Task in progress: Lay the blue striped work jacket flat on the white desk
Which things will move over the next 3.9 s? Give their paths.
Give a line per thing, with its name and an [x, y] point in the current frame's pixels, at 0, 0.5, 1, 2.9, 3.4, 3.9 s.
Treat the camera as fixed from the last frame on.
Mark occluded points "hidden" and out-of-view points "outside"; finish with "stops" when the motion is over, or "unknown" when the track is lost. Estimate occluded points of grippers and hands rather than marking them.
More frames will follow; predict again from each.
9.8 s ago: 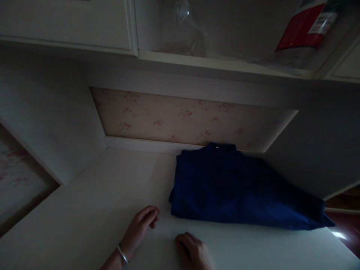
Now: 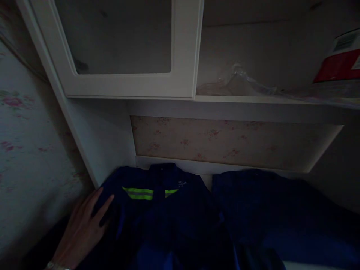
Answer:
blue striped work jacket: [160, 229] [172, 253] outside [201, 266] stops
blue striped work jacket: [276, 214] [276, 214] [276, 214] [284, 188] [273, 252] [257, 259]

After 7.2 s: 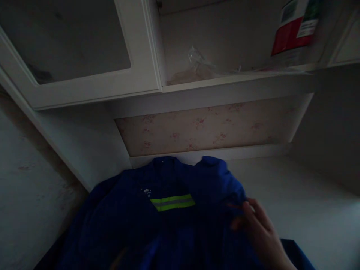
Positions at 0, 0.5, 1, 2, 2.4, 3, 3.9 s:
blue striped work jacket: [166, 229] [172, 229] [168, 214] [167, 203] stops

